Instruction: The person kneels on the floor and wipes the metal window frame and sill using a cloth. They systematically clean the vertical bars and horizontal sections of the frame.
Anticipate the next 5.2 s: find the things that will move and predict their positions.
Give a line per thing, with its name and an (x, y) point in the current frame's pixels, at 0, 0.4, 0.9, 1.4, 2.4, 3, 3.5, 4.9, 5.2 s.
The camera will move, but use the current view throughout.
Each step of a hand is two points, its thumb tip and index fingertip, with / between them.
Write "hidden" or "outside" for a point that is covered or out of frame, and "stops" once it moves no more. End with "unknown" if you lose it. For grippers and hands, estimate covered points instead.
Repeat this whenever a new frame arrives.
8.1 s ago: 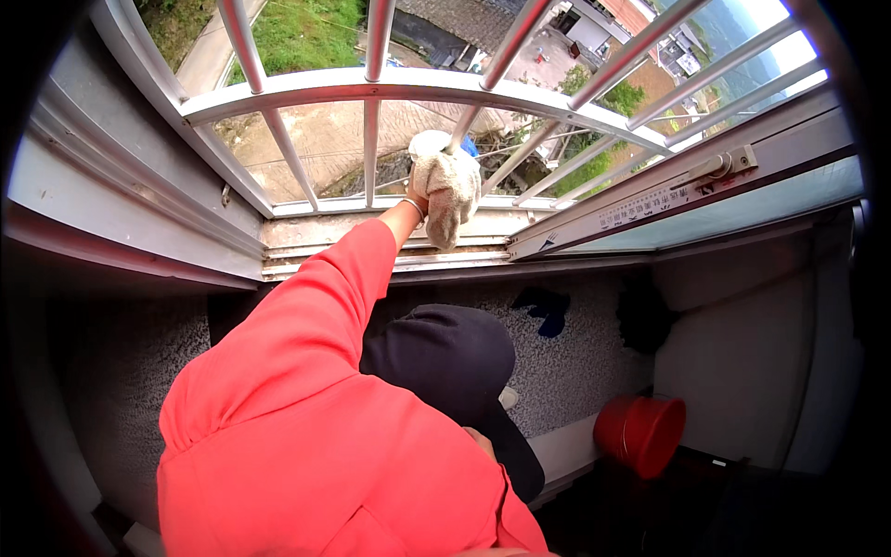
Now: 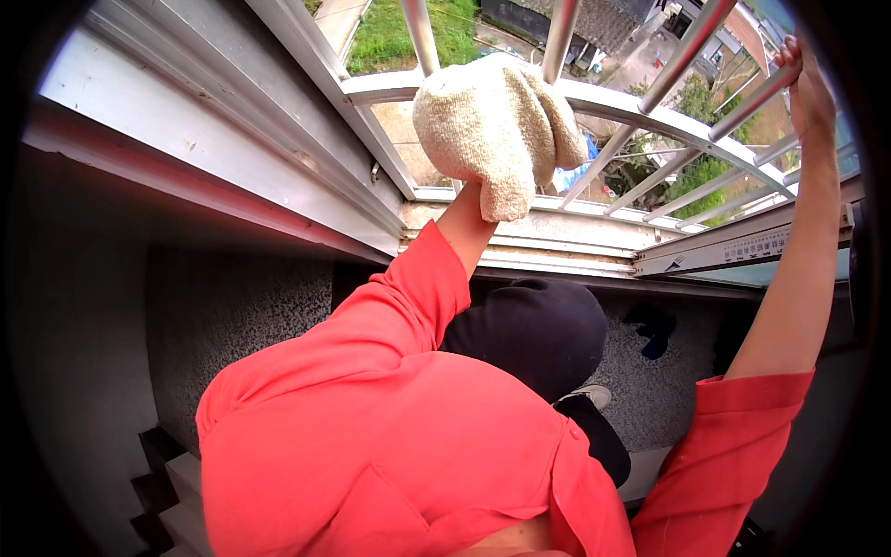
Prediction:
cream towel with colored stripes: (494, 128) (509, 179) (495, 146) (520, 201) (493, 220) (585, 193) (601, 234) (644, 163) (647, 179)
left hand: (542, 129)/(526, 93) (505, 177)/(513, 154) (545, 152)/(528, 98) (552, 180)/(561, 178) (519, 155)/(524, 143) (615, 190)/(624, 168) (633, 239)/(649, 211) (595, 120)/(613, 134) (575, 122)/(599, 133)

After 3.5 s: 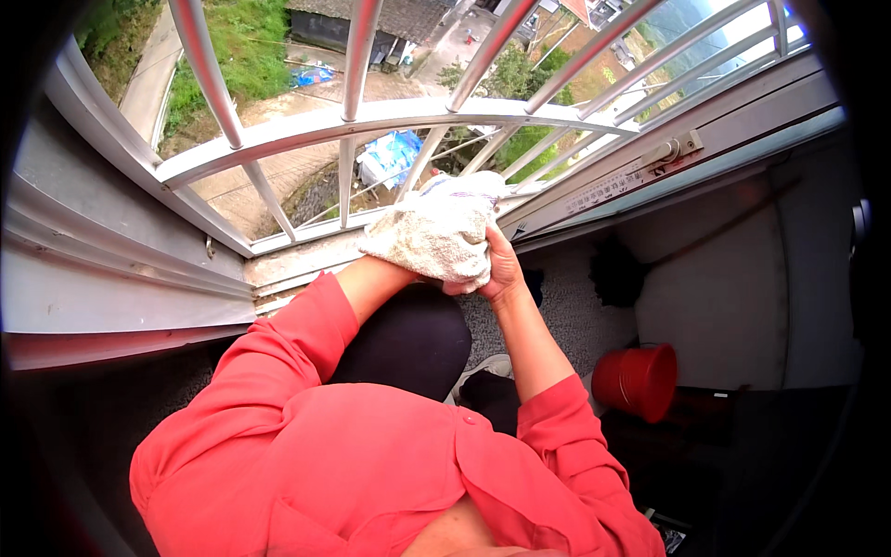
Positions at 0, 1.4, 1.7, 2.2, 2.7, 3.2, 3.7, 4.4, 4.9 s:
cream towel with colored stripes: (439, 234) (464, 154) (471, 171) (457, 206) (427, 203) (438, 160) (415, 232) (437, 226) (484, 206)
left hand: (471, 230)/(479, 199) (409, 127)/(430, 134) (388, 135)/(415, 137) (386, 130)/(423, 136) (383, 132)/(420, 137) (367, 128)/(416, 122) (351, 157)/(390, 155) (370, 157)/(426, 155) (395, 156)/(460, 167)
right hand: (482, 216)/(457, 204) (455, 143)/(453, 126) (491, 152)/(501, 133) (458, 182)/(462, 168) (432, 182)/(438, 166) (436, 134)/(443, 129) (418, 207)/(422, 197) (441, 188)/(444, 181) (475, 179)/(481, 164)

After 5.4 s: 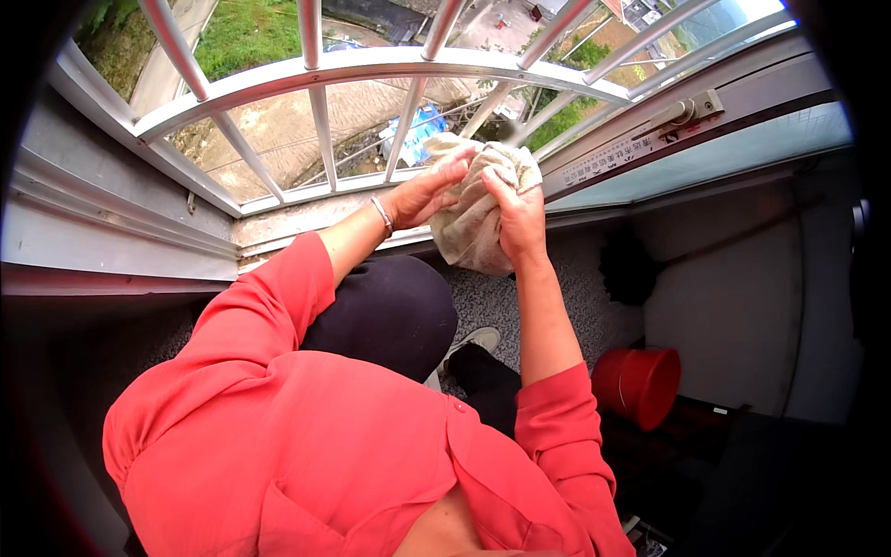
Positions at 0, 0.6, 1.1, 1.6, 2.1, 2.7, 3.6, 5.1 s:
cream towel with colored stripes: (476, 206) (486, 101) (455, 142) (479, 114) (463, 177) (503, 208) (460, 132) (447, 146)
left hand: (462, 159)/(479, 153) (538, 115)/(520, 118) (479, 133)/(472, 131) (514, 116)/(497, 113) (483, 184)/(494, 147) (434, 190)/(457, 182) (482, 134)/(488, 107) (480, 130)/(474, 116)
right hand: (487, 170)/(490, 150) (596, 201)/(596, 185) (627, 209)/(641, 198) (527, 184)/(551, 158) (468, 226)/(472, 212) (595, 184)/(575, 176) (511, 238)/(514, 218) (485, 304)/(480, 296)

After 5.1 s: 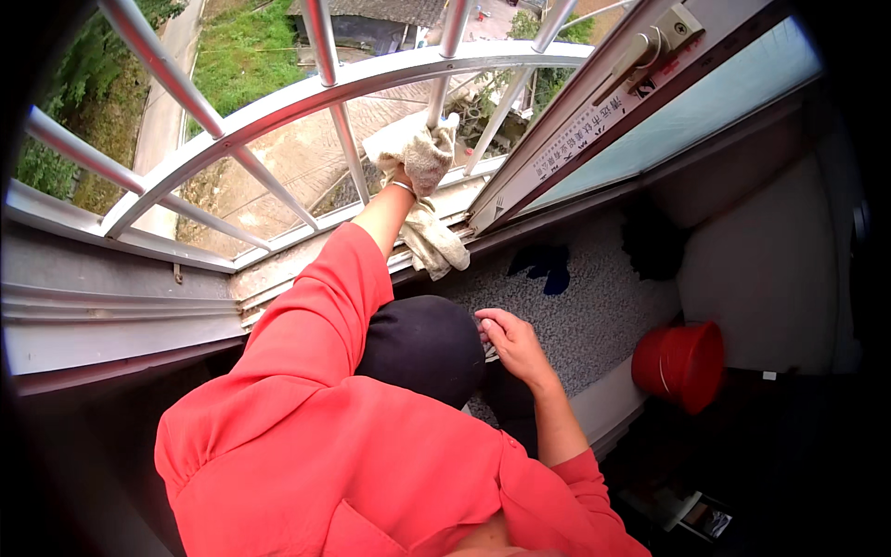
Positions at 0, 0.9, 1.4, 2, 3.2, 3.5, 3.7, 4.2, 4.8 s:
cream towel with colored stripes: (418, 160) (545, 102) (474, 174) (525, 117) (492, 132) (457, 186) (460, 180) (520, 111) (504, 142)
left hand: (448, 134)/(439, 121) (543, 70)/(540, 59) (495, 157)/(491, 150) (561, 102)/(553, 84) (525, 112)/(526, 111) (482, 164)/(484, 169) (484, 156)/(481, 158) (533, 96)/(535, 97) (543, 123)/(553, 111)
right hand: (486, 323)/(481, 314) (505, 347)/(500, 338) (526, 353)/(521, 343) (545, 233)/(539, 217) (581, 203)/(579, 179) (563, 234)/(559, 215) (577, 245)/(574, 225) (571, 246)/(566, 229) (596, 207)/(594, 187)

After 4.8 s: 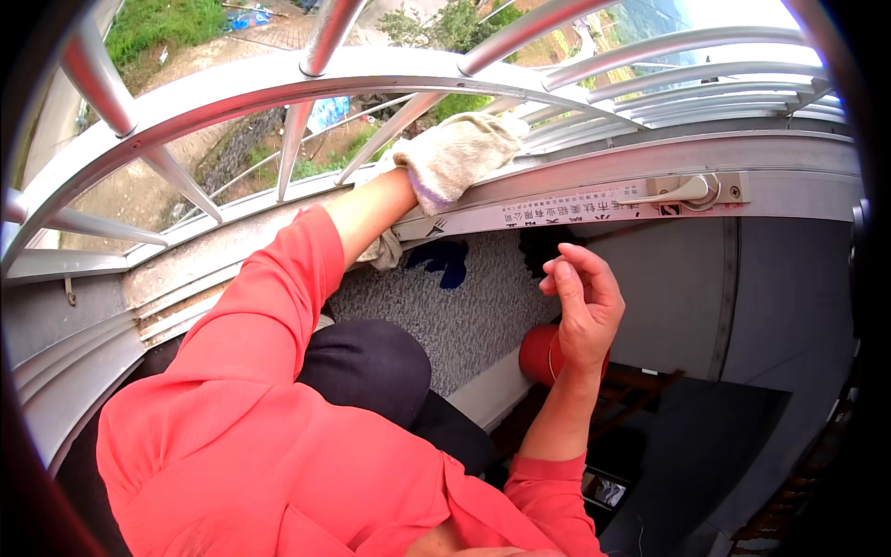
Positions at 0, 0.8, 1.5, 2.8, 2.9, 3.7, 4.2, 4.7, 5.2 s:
cream towel with colored stripes: (457, 156) (494, 143) (469, 148) (469, 146) (464, 150) (469, 145) (479, 130) (453, 152) (423, 151)
left hand: (505, 148)/(519, 138) (528, 134)/(525, 126) (492, 150)/(496, 132) (513, 139)/(506, 133) (508, 148)/(502, 140) (517, 147)/(532, 131) (545, 129)/(554, 113) (536, 139)/(544, 134) (489, 132)/(492, 131)
right hand: (561, 267)/(563, 247) (600, 250)/(599, 230) (581, 252)/(584, 232) (555, 268)/(554, 251) (551, 271)/(551, 255) (552, 317)/(552, 299) (525, 327)/(524, 311) (525, 349)/(524, 335) (523, 362)/(524, 347)

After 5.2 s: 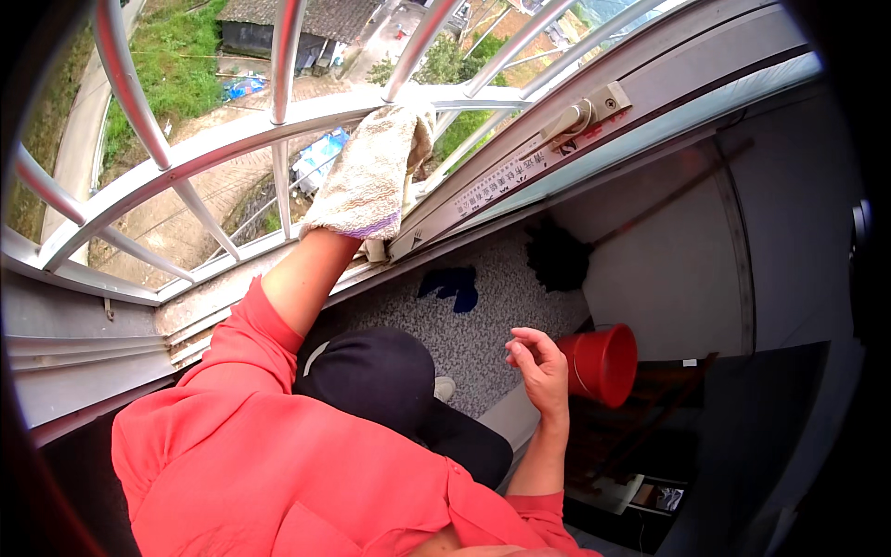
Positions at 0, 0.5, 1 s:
cream towel with colored stripes: (373, 170) (457, 131) (467, 116)
left hand: (421, 142)/(426, 140) (501, 109)/(511, 106) (515, 110)/(519, 91)
right hand: (515, 346)/(514, 332) (508, 356)/(508, 341) (495, 346)/(493, 332)

